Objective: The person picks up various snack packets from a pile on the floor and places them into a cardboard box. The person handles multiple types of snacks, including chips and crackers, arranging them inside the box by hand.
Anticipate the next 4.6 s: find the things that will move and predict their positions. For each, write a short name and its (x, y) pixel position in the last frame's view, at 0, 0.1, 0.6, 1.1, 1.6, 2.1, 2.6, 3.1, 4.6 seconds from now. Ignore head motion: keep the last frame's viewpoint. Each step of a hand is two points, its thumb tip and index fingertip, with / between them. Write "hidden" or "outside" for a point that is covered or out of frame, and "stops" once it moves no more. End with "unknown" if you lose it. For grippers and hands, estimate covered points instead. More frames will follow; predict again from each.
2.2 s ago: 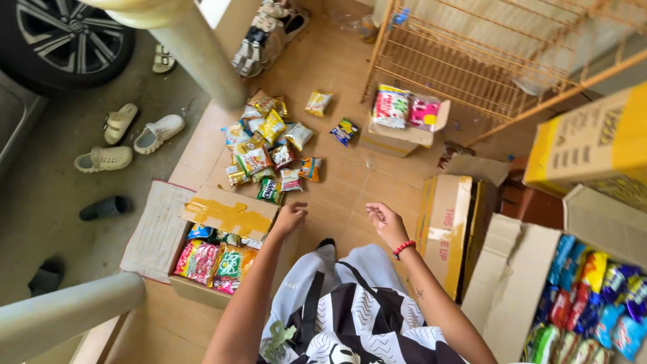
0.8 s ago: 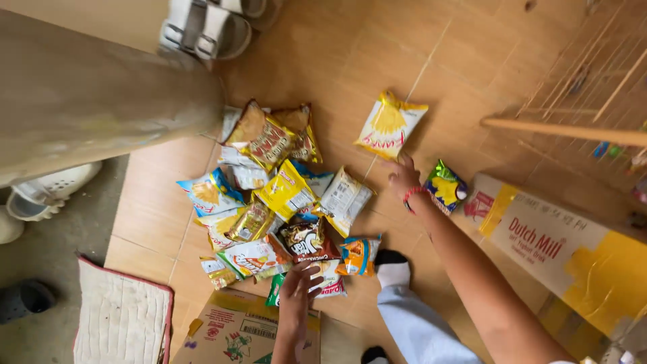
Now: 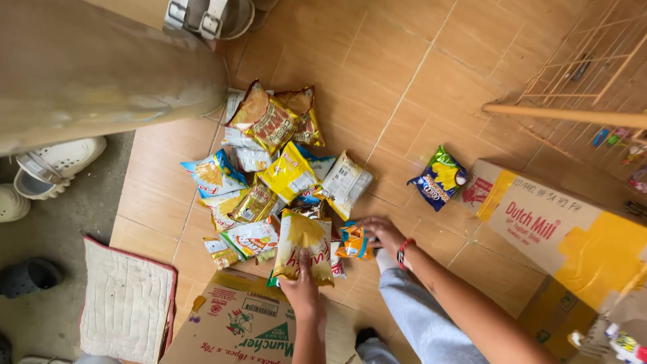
yellow and white Funky snack packet: (303, 249) (300, 247) (304, 290) hidden hidden hidden hidden hidden hidden
yellow and white Funky snack packet: (344, 184) (344, 184) (367, 209) outside hidden hidden hidden hidden hidden
left hand: (304, 249)/(293, 245) (297, 252)/(286, 248) (301, 282)/(298, 273) outside unknown
right hand: (366, 225)/(358, 225) (359, 214)/(355, 214) (378, 216)/(375, 209) outside unknown

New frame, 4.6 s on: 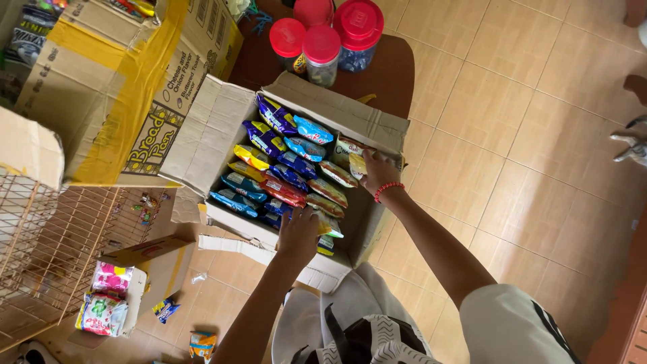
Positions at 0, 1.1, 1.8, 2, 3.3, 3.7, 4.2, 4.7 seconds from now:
yellow and white Funky snack packet: (323, 224) (340, 196) (334, 185) (339, 189) (340, 229) (336, 218) (333, 228) (333, 230)
yellow and white Funky snack packet: (358, 165) (343, 135) (337, 131) (336, 141) stops
left hand: (314, 237)/(316, 217) (345, 185)/(337, 181) (331, 188)/(325, 189) (340, 190)/(330, 192) (326, 245)/(333, 225) (325, 240)/(329, 219) (324, 236)/(333, 218) (320, 231)/(327, 217)
right hand: (365, 181)/(365, 155) (352, 148)/(348, 128) (348, 156)/(340, 139) (361, 182)/(359, 176) (349, 219)/(351, 217) (337, 236)/(331, 220) (342, 223)/(336, 219) (342, 240)/(342, 214)

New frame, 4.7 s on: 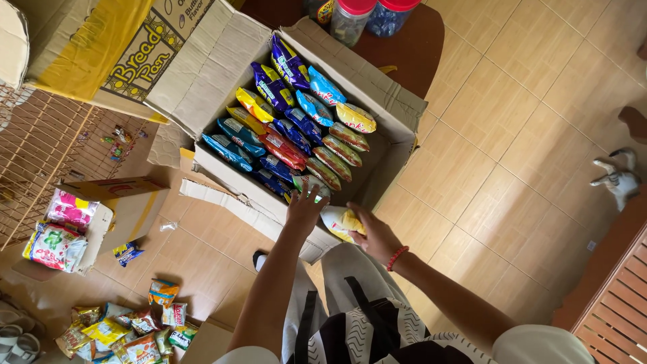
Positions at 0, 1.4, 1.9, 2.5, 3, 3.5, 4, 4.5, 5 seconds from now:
yellow and white Funky snack packet: (343, 222) (324, 217) (325, 214) (335, 223) stops
left hand: (317, 213)/(327, 199) (310, 208)/(323, 198) (310, 208)/(322, 193) (327, 227)/(341, 219) (335, 226)/(343, 221) (280, 292)/(281, 269) outside outside outside
right hand: (348, 233)/(351, 203) (328, 227)/(325, 214) (329, 221)/(325, 205) (375, 203)/(403, 187) (379, 197)/(385, 181) (338, 234)/(338, 216) outside outside outside

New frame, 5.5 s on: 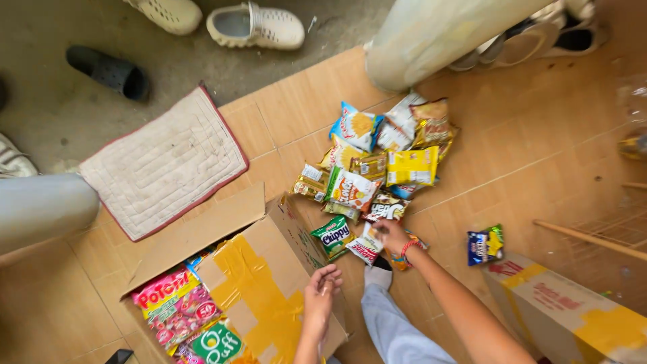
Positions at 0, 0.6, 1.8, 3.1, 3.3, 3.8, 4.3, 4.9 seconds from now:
white, orange and green Clover Chips packet: (351, 189) (342, 208) (377, 343) outside outside outside outside outside
bright yellow snack packet: (411, 167) (411, 167) (422, 263) outside outside outside outside outside
left hand: (330, 278)/(334, 268) (331, 226)/(306, 218) (342, 341)/(356, 330) outside outside outside outside outside
right hand: (375, 234)/(371, 228) (362, 203)/(356, 204) (480, 300)/(467, 286) outside outside outside outside outside

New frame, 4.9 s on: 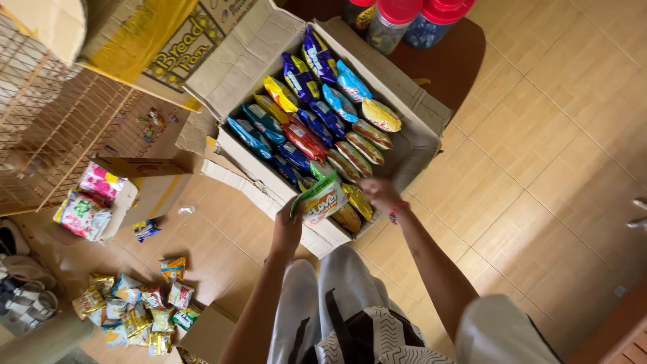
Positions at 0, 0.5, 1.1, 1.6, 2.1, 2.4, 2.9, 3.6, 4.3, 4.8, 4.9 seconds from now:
white, orange and green Clover Chips packet: (320, 199) (391, 177) (360, 163) (351, 166) (350, 170) (368, 182) stops
left hand: (303, 205)/(306, 197) (370, 175)/(370, 161) (353, 189)/(350, 170) (351, 186)/(344, 188) (335, 192)/(343, 180) (312, 181)/(284, 154) (296, 176)/(272, 161) (298, 185)/(273, 172) (175, 349)/(172, 339) outside outside
right hand: (362, 193)/(359, 180) (396, 190)/(403, 174) (373, 190)/(368, 168) (361, 179)/(360, 168) (359, 179)/(355, 165) (379, 168)/(378, 159) (377, 115)/(359, 117) (382, 153)/(381, 147) (170, 314)/(167, 317) (125, 363)/outside (116, 362)/(117, 363)

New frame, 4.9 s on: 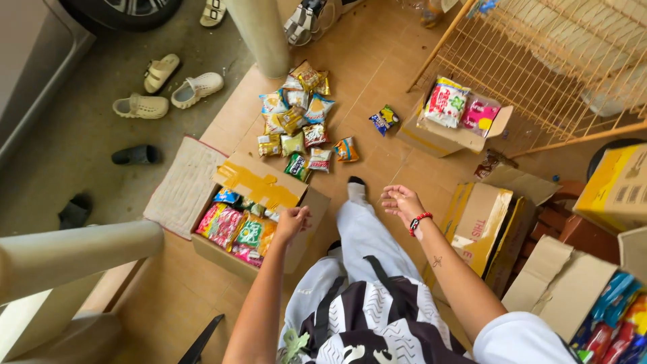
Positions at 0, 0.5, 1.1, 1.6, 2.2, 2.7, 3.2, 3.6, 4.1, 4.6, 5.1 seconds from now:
white and red Loaded snack packet: (319, 159) (319, 159) (319, 159) (272, 151) (254, 145) (295, 173) (339, 177) (428, 206) (489, 243) (521, 266) (531, 301)
green Chippy snack packet: (297, 167) (297, 167) (297, 167) (297, 167) (276, 148) (331, 138) (368, 163) (459, 228) (505, 282) (523, 318) outside
left hand: (307, 208)/(311, 217) (300, 182)/(302, 179) (264, 135)/(265, 135) (267, 117)/(258, 123) (259, 109)/(239, 106) (282, 132)/(282, 132) (341, 145)/(347, 149) (483, 206)/(481, 208) (577, 268)/(562, 270) (632, 302)/(606, 310) (633, 345)/(616, 343)
right hand: (390, 192)/(385, 190) (362, 165)/(358, 166) (295, 145)/(291, 144) (286, 130)/(284, 131) (281, 133)/(277, 129) (335, 116)/(329, 112) (383, 176)/(376, 166) (493, 239)/(502, 217) (559, 310)/(601, 315) outside outside

